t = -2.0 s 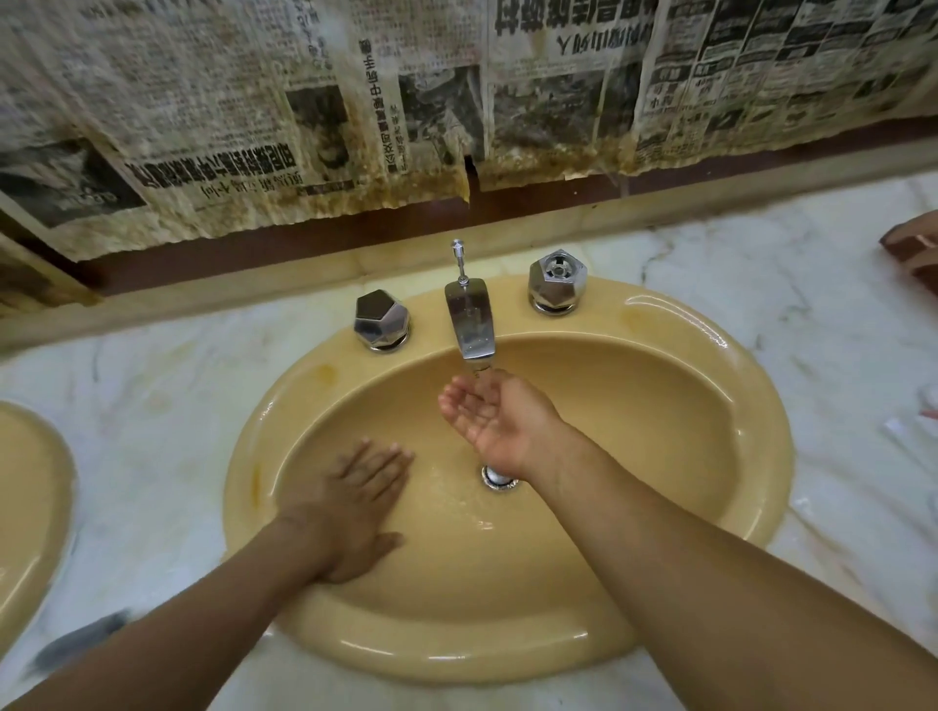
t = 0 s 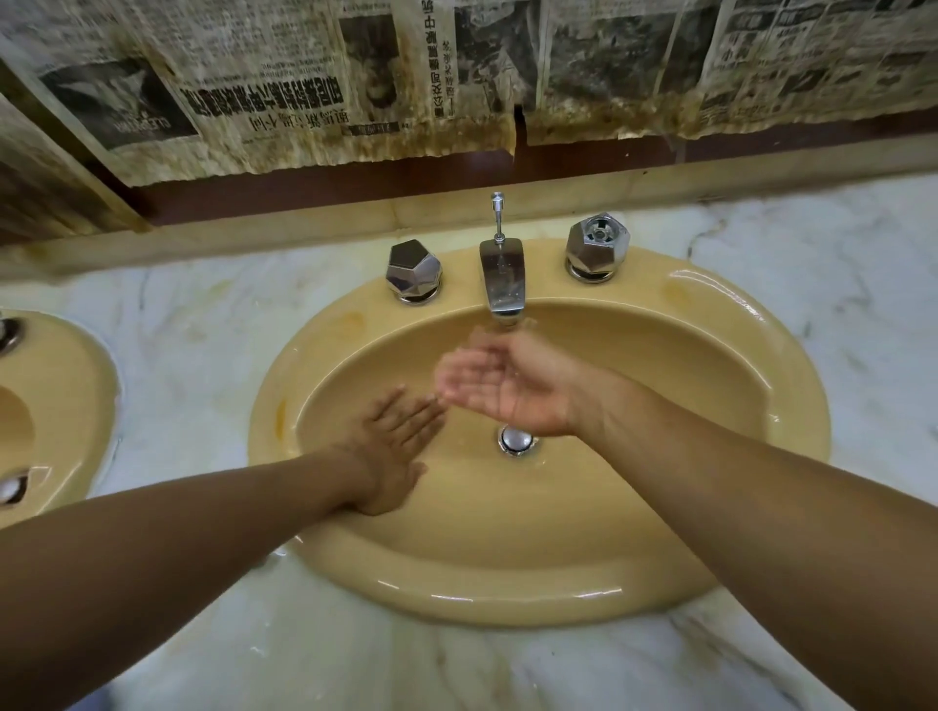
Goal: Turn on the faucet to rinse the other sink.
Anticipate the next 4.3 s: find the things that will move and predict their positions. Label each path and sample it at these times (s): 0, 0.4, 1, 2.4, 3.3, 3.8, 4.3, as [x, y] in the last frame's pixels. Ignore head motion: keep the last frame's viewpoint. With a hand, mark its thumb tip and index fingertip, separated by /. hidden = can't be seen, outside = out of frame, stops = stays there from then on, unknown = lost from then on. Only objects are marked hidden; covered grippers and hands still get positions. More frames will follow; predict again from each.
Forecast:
right hand: [468, 353]/[440, 376] [568, 358]/[560, 392] [615, 361]/[608, 384] [578, 334]/[540, 351] [572, 317]/[537, 322] [552, 210]/[515, 238] [553, 331]/[520, 330]

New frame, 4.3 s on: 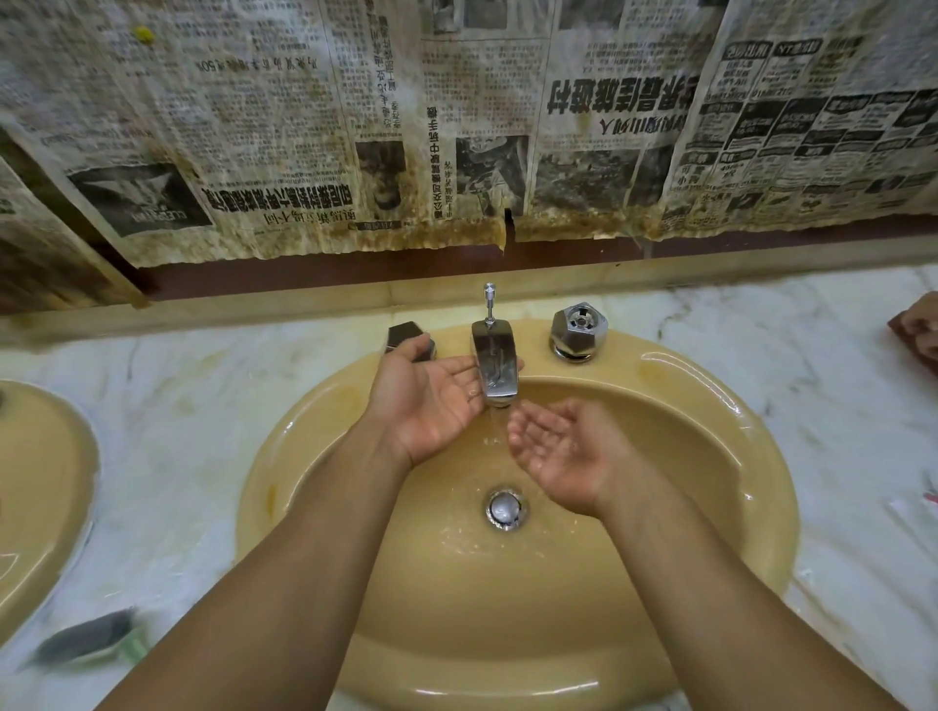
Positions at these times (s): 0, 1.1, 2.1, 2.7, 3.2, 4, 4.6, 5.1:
left hand: [440, 338]/[497, 367] [436, 326]/[477, 359] [437, 334]/[464, 357] [452, 307]/[473, 327] [445, 310]/[471, 321] [466, 294]/[517, 312] [466, 303]/[507, 312] [471, 308]/[506, 318]
right hand: [543, 412]/[512, 412] [560, 395]/[518, 403] [561, 301]/[519, 334] [553, 406]/[517, 412] [577, 342]/[546, 368] [546, 385]/[517, 400] [514, 413]/[478, 425] [536, 300]/[514, 319]

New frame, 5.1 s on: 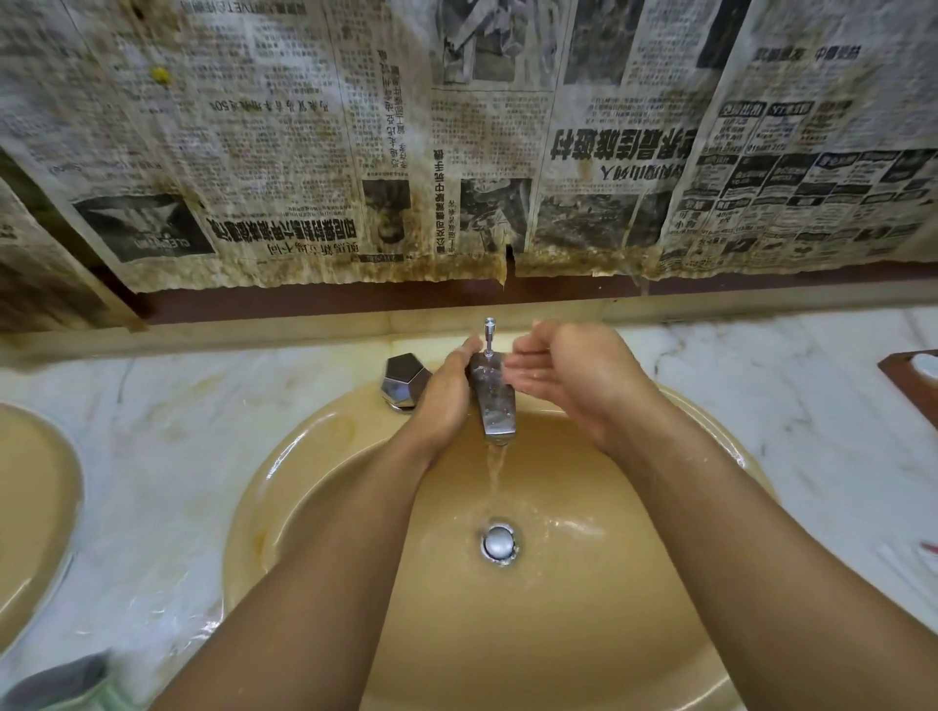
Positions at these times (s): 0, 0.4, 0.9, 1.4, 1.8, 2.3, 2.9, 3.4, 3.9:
left hand: [471, 342]/[505, 352] [426, 453]/[442, 406] [447, 400]/[409, 339] [404, 410]/[365, 370] [416, 400]/[379, 362] [412, 417]/[394, 374] [389, 360]/[411, 347] [383, 349]/[397, 337] [402, 418]/[374, 372]
right hand: [537, 338]/[514, 356] [518, 456]/[490, 461] [464, 304]/[449, 336] [500, 442]/[460, 449] [520, 439]/[480, 445] [501, 404]/[453, 409] [514, 333]/[483, 359] [508, 452]/[478, 455] [493, 440]/[451, 441]

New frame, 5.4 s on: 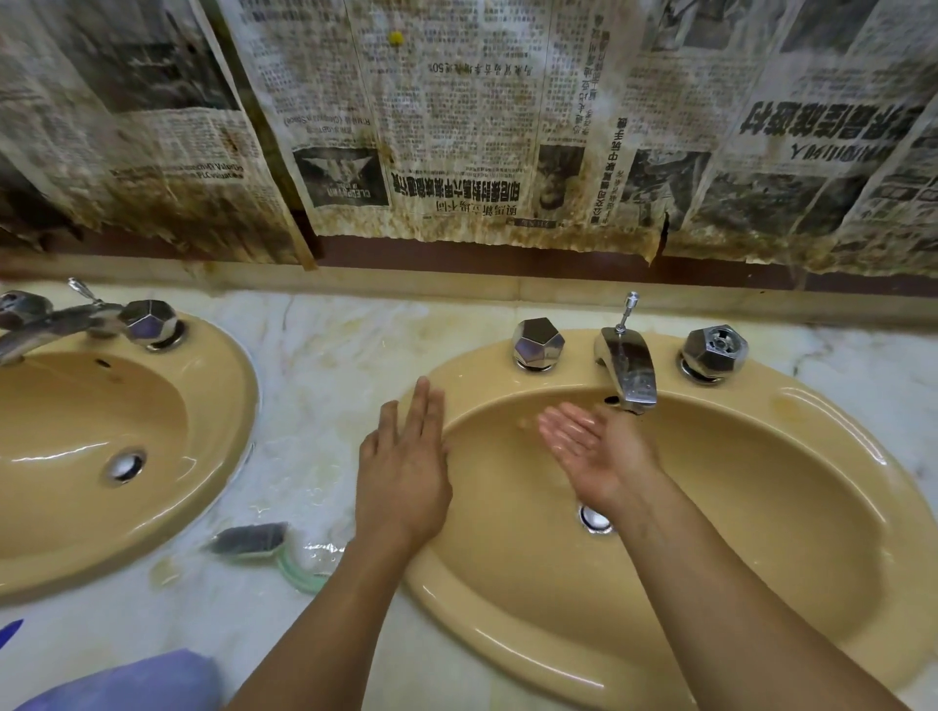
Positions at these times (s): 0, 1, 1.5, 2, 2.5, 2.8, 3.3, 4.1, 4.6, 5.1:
left hand: [440, 438]/[434, 389] [448, 435]/[432, 385] [414, 496]/[399, 435] [439, 453]/[417, 391] [431, 548]/[400, 486] [430, 526]/[397, 458] [453, 559]/[412, 487] [440, 545]/[394, 469] [473, 641]/[467, 540] [472, 657]/[459, 564]
right hand: [586, 408]/[552, 411] [586, 407]/[554, 402] [638, 433]/[602, 423] [476, 427]/[453, 454] [607, 418]/[582, 412] [461, 453]/[439, 481] [620, 423]/[596, 417] [640, 418]/[636, 417] [474, 503]/[453, 543] [639, 420]/[617, 410]

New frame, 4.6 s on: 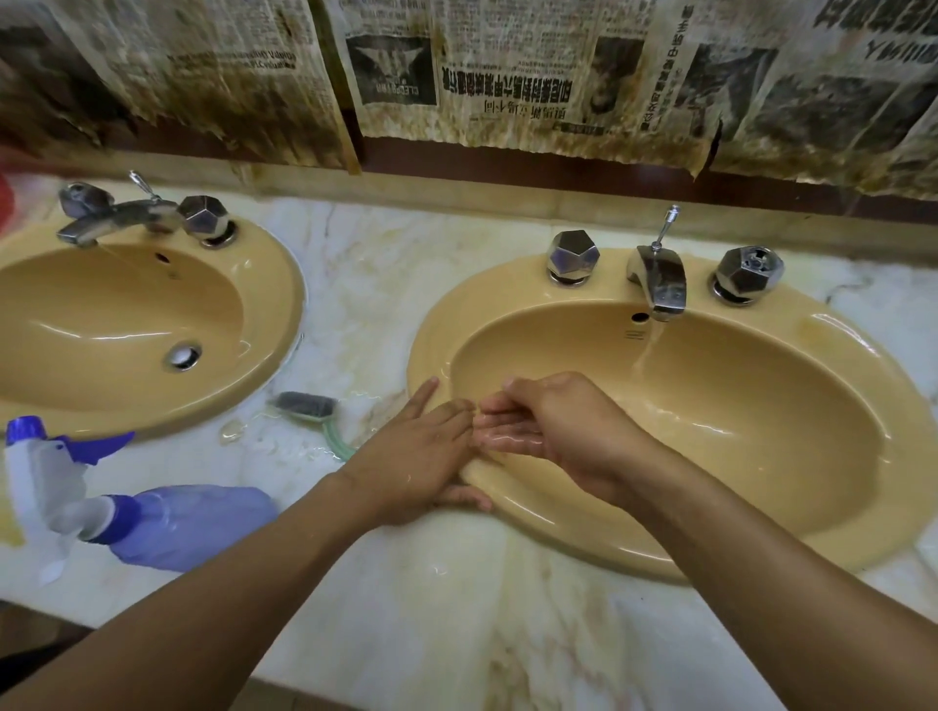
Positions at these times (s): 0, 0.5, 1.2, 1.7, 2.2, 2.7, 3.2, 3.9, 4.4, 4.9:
left hand: [496, 500]/[493, 428] [494, 514]/[485, 446] [516, 533]/[507, 459] [517, 532]/[497, 461] [656, 590]/[601, 535] [513, 524]/[512, 457] [697, 595]/[612, 546] [525, 539]/[515, 463] [711, 583]/[668, 541] [637, 330]/[656, 344]
right hand: [507, 382]/[485, 415] [665, 334]/[644, 323] [649, 363]/[616, 389] [632, 343]/[608, 343] [686, 401]/[670, 443] [667, 336]/[646, 330] [657, 437]/[648, 482] [657, 341]/[631, 342] [723, 472]/[714, 514] [883, 594]/[872, 572]

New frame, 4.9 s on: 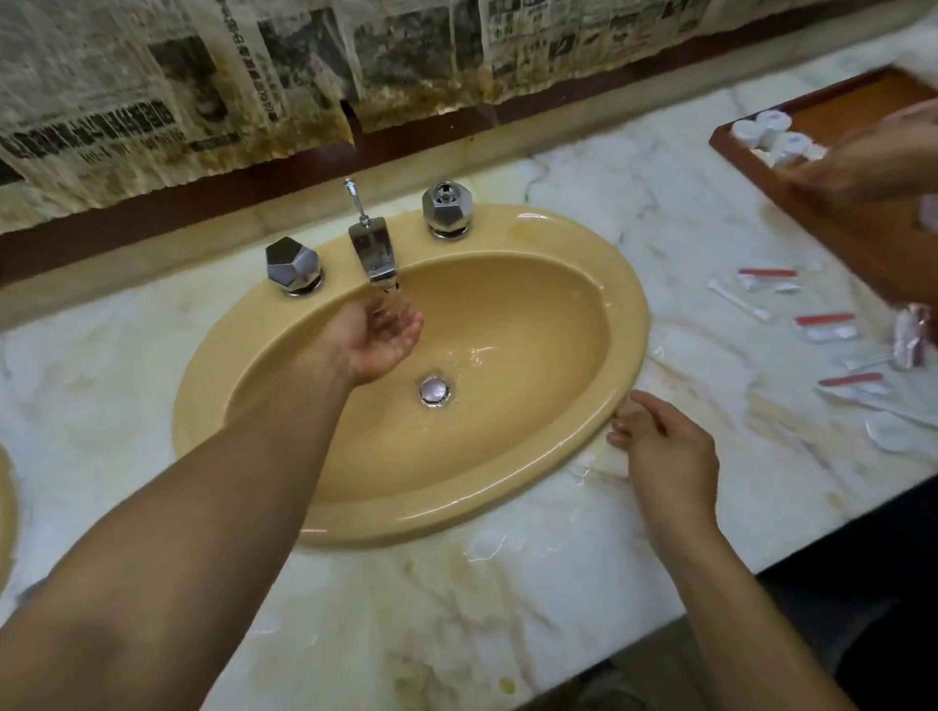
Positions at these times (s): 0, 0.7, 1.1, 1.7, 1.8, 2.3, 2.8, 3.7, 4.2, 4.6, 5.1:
left hand: [387, 303]/[406, 308] [491, 344]/[519, 386] [341, 373]/[370, 388] [375, 319]/[403, 328] [397, 312]/[419, 312] [481, 338]/[516, 361] [373, 307]/[396, 308] [374, 340]/[403, 348] [462, 298]/[479, 289] [456, 322]/[485, 322] [462, 299]/[481, 289]
right hand: [633, 409]/[618, 398] [519, 431]/[604, 408] [462, 476]/[543, 452] [621, 403]/[617, 394] [611, 410]/[629, 393] [515, 445]/[610, 408] [482, 455]/[582, 430] [516, 450]/[599, 409] [576, 376]/[649, 317] [604, 353]/[650, 293] [595, 360]/[647, 299]

